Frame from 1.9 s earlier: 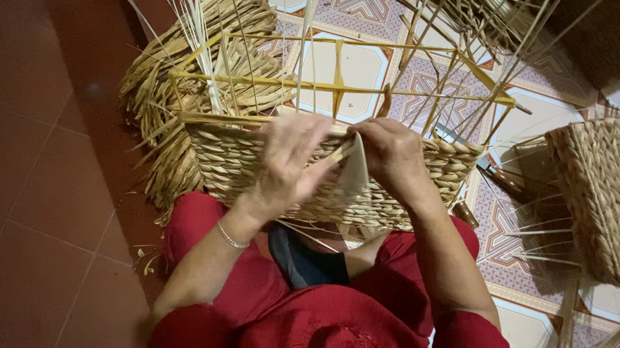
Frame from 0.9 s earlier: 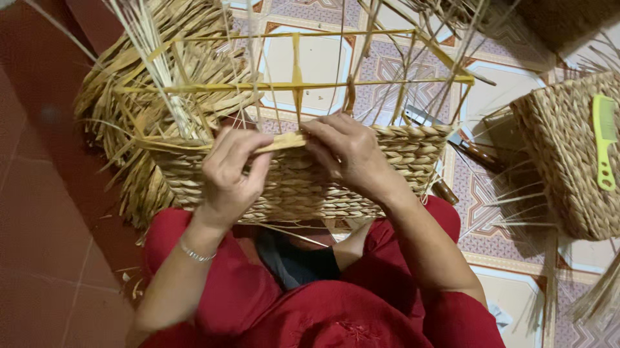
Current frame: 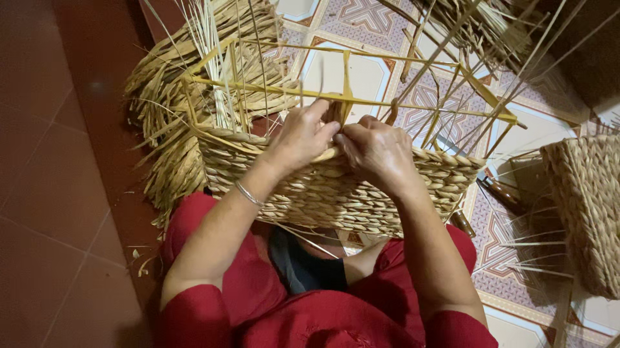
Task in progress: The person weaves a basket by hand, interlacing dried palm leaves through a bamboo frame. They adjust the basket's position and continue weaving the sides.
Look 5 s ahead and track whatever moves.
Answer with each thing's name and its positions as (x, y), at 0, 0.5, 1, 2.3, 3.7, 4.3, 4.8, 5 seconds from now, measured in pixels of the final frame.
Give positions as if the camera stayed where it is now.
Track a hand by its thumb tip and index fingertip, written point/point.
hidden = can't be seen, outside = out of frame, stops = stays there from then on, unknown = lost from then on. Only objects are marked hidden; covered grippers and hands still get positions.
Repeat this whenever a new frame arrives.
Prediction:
short dried palm leaf strip: (334, 108) (316, 142) (295, 159) (285, 148) (241, 167) (299, 166) (289, 171) (293, 163)
left hand: (335, 125)/(331, 113) (305, 145)/(299, 145) (254, 168)/(243, 170) (323, 120)/(324, 123) (304, 146)/(303, 135) (303, 150)/(305, 153) (296, 138)/(292, 132) (295, 133)/(288, 132)
right hand: (340, 138)/(345, 135) (338, 124)/(350, 124) (347, 133)/(356, 111) (344, 133)/(347, 124) (324, 143)/(319, 129) (319, 137)/(316, 124) (313, 135)/(317, 134) (316, 131)/(316, 124)

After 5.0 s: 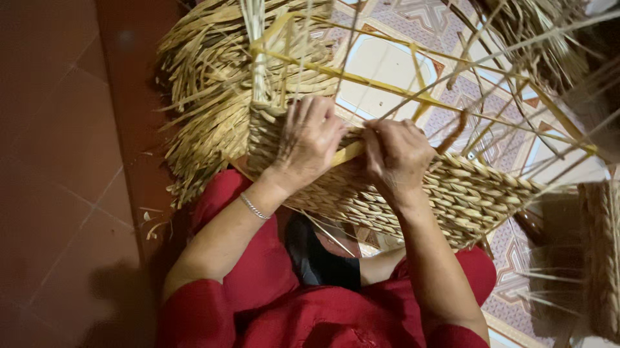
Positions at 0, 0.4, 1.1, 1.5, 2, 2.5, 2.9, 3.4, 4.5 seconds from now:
short dried palm leaf strip: (339, 159) (323, 169) (327, 170) (322, 166) stops
long dried palm leaf strip: hidden hidden hidden (172, 167) (210, 241) (264, 250) (264, 273) (322, 269) (456, 263)
left hand: (344, 127)/(337, 125) (231, 96)/(234, 98) (206, 145)/(203, 137) (143, 192)/(152, 185) (240, 317)/(240, 311) (222, 181)/(227, 169) (301, 197)/(305, 190) (381, 225)/(375, 246) (297, 295)/(291, 295)
right hand: (370, 129)/(372, 123) (377, 125)/(383, 127) (396, 131)/(403, 121) (406, 157)/(407, 156) (237, 229)/(230, 216) (268, 242)/(271, 240) (320, 193)/(316, 179) (429, 198)/(425, 197) (591, 227)/(591, 231)

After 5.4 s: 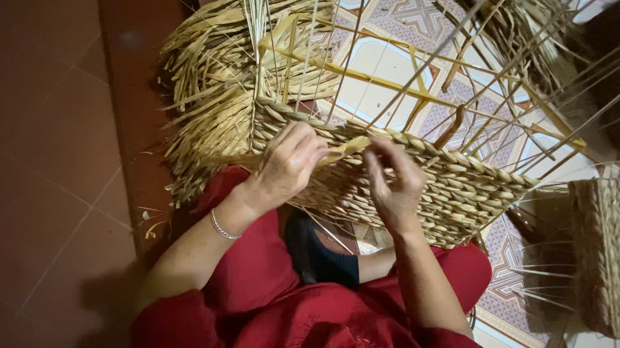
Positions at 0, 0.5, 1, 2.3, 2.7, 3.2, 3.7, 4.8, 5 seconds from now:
short dried palm leaf strip: (329, 157) (339, 151) (350, 149) (287, 150) (321, 160) (313, 160) (314, 155) (247, 131) (263, 135)
long dried palm leaf strip: (262, 159) (260, 137) (262, 135) (302, 122) (279, 83) (217, 99) (294, 117) (232, 101) (253, 67)
left hand: (327, 152)/(323, 147) (352, 133)/(352, 124) (356, 130)/(358, 122) (349, 123)/(354, 103) (334, 138)/(344, 135) (305, 116)/(298, 109) (296, 147)/(282, 134) (316, 94)/(330, 97) (293, 108)/(320, 123)
right hand: (368, 154)/(371, 141) (372, 146)/(373, 141) (377, 125)/(381, 124) (369, 126)/(371, 119) (361, 116)/(363, 108) (351, 124)/(352, 123) (352, 111)/(372, 96) (353, 116)/(357, 109) (344, 110)/(346, 106)

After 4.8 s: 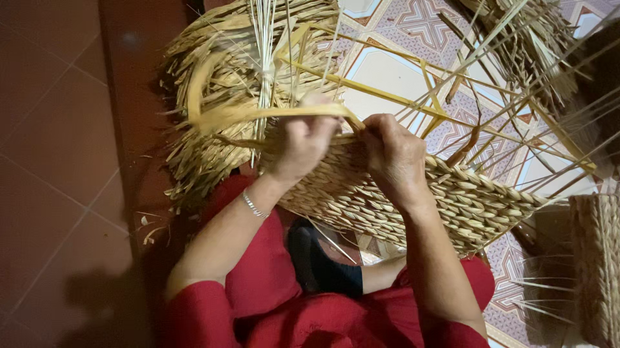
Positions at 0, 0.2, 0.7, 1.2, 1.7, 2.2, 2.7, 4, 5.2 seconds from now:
short dried palm leaf strip: (257, 144) (273, 148) (312, 157) (312, 154) (276, 148) (238, 142) (295, 143) (244, 131) (282, 145)
long dried palm leaf strip: (242, 113) (265, 80) (219, 119) (253, 124) (251, 101) (271, 104) (197, 118) (231, 93) (249, 106)
left hand: (329, 109)/(342, 112) (305, 123)/(333, 139) (297, 130)/(295, 126) (290, 162)/(281, 154) (311, 127)/(305, 119) (296, 94)/(310, 103) (293, 119)/(281, 97) (315, 111)/(316, 97) (270, 119)/(254, 108)
right hand: (364, 131)/(369, 125) (356, 125)/(358, 122) (350, 124)/(355, 126) (349, 118)/(353, 117) (338, 130)/(341, 122) (342, 122)/(346, 117) (331, 124)/(331, 119) (330, 124)/(333, 117) (318, 106)/(332, 101)

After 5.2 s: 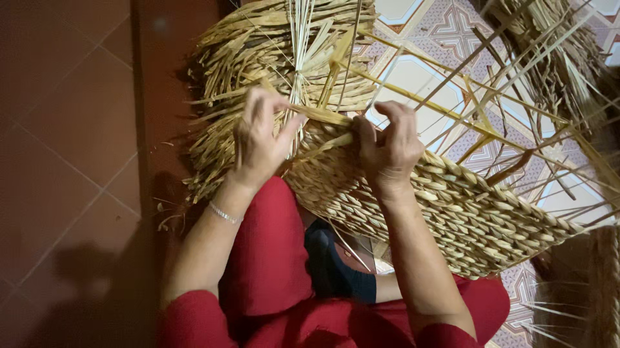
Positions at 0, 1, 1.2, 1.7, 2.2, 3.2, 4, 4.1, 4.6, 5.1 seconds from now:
woven basket with bamboo frame: (417, 198) (416, 200) (415, 200) (414, 198) (411, 197) (406, 197) (429, 204) (433, 207) (414, 192) (401, 194)
short dried palm leaf strip: (320, 149) (273, 100) (250, 104) (309, 123) (308, 120) (299, 129) (269, 97) (276, 105) (281, 137) (281, 137)
long dried palm leaf strip: (291, 106) (252, 67) (249, 65) (300, 92) (282, 88) (286, 33) (296, 75) (284, 73) (255, 79) (274, 81)
left hand: (308, 121)/(293, 109) (339, 90)/(345, 85) (304, 91)/(324, 102) (313, 99)/(306, 93) (301, 121)/(295, 109) (316, 98)/(328, 73) (221, 62)/(239, 69) (216, 63)/(241, 72) (196, 62)/(243, 59) (277, 104)/(271, 113)
right hand: (361, 114)/(377, 110) (360, 116)/(365, 109) (354, 107)/(360, 103) (347, 105)/(348, 109) (347, 99)/(362, 96) (316, 112)/(330, 99) (324, 128)/(328, 104) (330, 132)/(331, 106) (357, 127)/(351, 117) (337, 124)/(334, 115)

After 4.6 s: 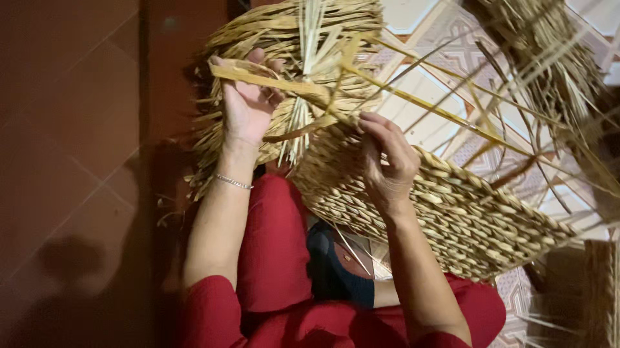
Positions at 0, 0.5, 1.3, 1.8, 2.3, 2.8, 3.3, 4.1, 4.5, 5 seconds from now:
woven basket with bamboo frame: (421, 198) (408, 200) (413, 199) (420, 202) (422, 203) (411, 201) stops
short dried palm leaf strip: (300, 131) (300, 131) (300, 131) (300, 131) (300, 131) (300, 131) (300, 131) (295, 128) (293, 127) (280, 119)
long dried palm leaf strip: (266, 80) (283, 83) (283, 83) (283, 83) (283, 83) (273, 77) (290, 46) (316, 53) (298, 82) (257, 100)
thin pale bamboo stick: hidden hidden hidden (279, 114) (255, 126) (125, 165) (226, 98) hidden hidden hidden
left hand: (209, 61)/(255, 60) (284, 106)/(278, 115) (279, 111)/(280, 114) (255, 142)/(261, 143) (213, 175)/(221, 163) (170, 223)/(171, 220) (257, 186)/(258, 187) (313, 138)/(319, 123) (310, 142)/(322, 121) (320, 131)/(326, 116)
right hand: (366, 132)/(362, 122) (348, 128)/(345, 119) (355, 136)/(348, 128) (360, 139)/(353, 131) (361, 141)/(354, 132) (330, 139)/(303, 121) (340, 94)/(333, 90) (312, 99)/(293, 104) (319, 90)/(327, 90) (323, 102)/(325, 92)

